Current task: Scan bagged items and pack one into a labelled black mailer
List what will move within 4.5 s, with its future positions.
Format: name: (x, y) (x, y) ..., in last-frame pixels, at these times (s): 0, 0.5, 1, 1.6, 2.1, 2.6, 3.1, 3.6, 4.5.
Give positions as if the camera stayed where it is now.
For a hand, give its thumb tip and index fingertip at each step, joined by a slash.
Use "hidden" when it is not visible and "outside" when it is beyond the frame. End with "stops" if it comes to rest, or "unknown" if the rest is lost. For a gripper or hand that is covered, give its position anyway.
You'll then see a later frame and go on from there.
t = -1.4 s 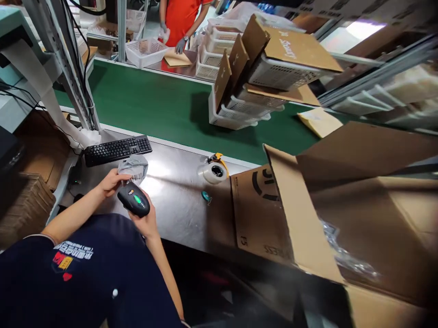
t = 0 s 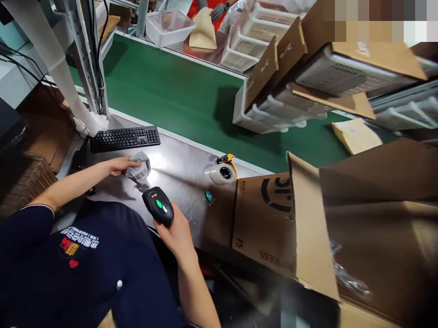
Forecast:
black handheld barcode scanner: (158, 206) (154, 213) (150, 220) (166, 185) (175, 188) (184, 192) (182, 191) (180, 184) (179, 185)
grey bagged item with barcode label: (138, 170) (135, 174) (137, 172) (143, 194) (158, 183) (156, 185) (153, 182) (149, 180) (149, 181)
left hand: (145, 166)/(142, 166) (142, 166)/(140, 167) (140, 164)/(141, 166) (154, 175)/(156, 178) (154, 194)/(160, 181) (153, 194)/(159, 180) (151, 189)/(147, 177) (154, 186)/(150, 176) (148, 172)/(140, 179)
right hand: (158, 218)/(160, 214) (154, 224)/(157, 222) (150, 231)/(153, 232) (150, 189)/(159, 181) unknown

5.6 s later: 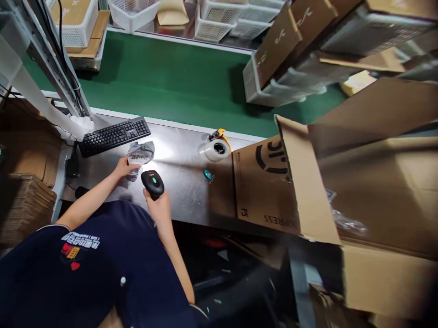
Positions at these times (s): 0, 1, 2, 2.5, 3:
grey bagged item with barcode label: (140, 156) (142, 158) (141, 164) (143, 166) (142, 161)
left hand: (142, 166)/(138, 161) (144, 166)/(140, 163) (147, 168)/(144, 162) (150, 171)/(146, 162) (145, 177)/(145, 170)

